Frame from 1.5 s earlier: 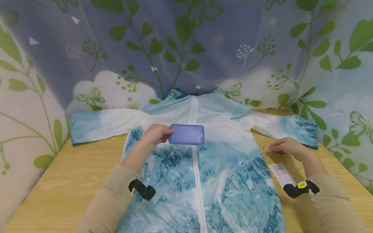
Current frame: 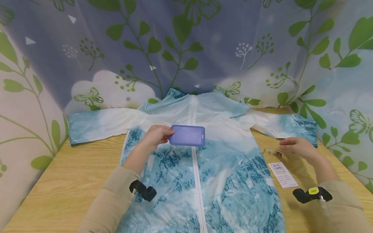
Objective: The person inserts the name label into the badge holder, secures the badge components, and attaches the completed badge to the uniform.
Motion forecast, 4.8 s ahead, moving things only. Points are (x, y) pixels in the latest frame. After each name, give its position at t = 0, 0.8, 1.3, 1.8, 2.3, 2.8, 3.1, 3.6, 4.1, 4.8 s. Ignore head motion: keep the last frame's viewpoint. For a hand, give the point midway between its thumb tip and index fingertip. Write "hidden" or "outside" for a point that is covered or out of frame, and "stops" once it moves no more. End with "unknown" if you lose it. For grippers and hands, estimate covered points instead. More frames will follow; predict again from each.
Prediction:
right hand: (274, 143) (254, 132) (232, 128) (212, 129) (203, 131) (202, 136) (202, 135) (202, 135) (203, 133) (205, 133)

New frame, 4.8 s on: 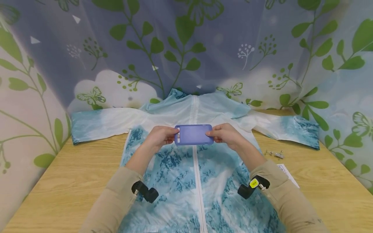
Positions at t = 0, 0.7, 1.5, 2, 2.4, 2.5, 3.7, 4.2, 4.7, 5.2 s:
purple badge holder back plate: (196, 135) (197, 133) (198, 135) (198, 134) (197, 134) (197, 135) (202, 134) (201, 134) (201, 135) (204, 133)
right hand: (206, 134) (208, 132) (207, 133) (208, 133) (208, 133) (208, 133) (213, 133) stops

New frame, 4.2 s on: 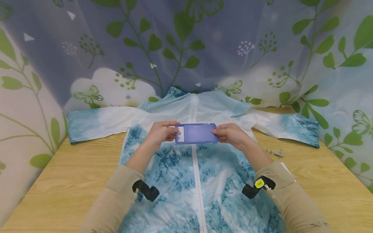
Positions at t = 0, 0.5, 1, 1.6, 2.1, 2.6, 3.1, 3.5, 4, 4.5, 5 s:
purple badge holder back plate: (200, 133) (201, 134) (204, 132) (209, 132) (216, 133) (224, 132) (243, 137) (251, 146) (251, 155) (252, 157) (250, 160)
right hand: (212, 132) (212, 133) (214, 132) (219, 131) (225, 132) (233, 131) (251, 135) (259, 144) (259, 152) (258, 155) (262, 152)

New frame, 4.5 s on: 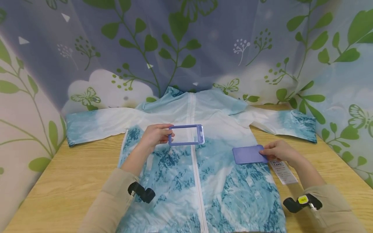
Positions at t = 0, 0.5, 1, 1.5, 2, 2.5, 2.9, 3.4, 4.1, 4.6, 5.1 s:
white printed name card: (283, 172) (283, 172) (283, 172) (283, 172) (283, 172) (283, 172) (285, 172) (284, 172) (281, 168) (280, 159) (267, 150)
right hand: (256, 152) (260, 149) (272, 151) (275, 157) (275, 161) (274, 161) (275, 162) (275, 162) (276, 155) (279, 146) (270, 141)

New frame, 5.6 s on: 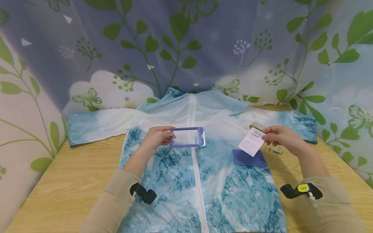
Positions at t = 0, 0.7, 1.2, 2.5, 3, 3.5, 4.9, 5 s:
white printed name card: (252, 142) (235, 134) (221, 125) (195, 133) (191, 134) stops
right hand: (257, 135) (242, 129) (230, 124) (209, 135) (206, 137) stops

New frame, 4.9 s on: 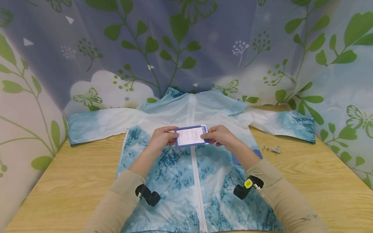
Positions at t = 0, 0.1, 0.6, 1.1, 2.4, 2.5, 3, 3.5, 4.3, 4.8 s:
right hand: (204, 137) (204, 137) (204, 136) (208, 134) (247, 141) (248, 142) (251, 145) (253, 145) (252, 152) (251, 155)

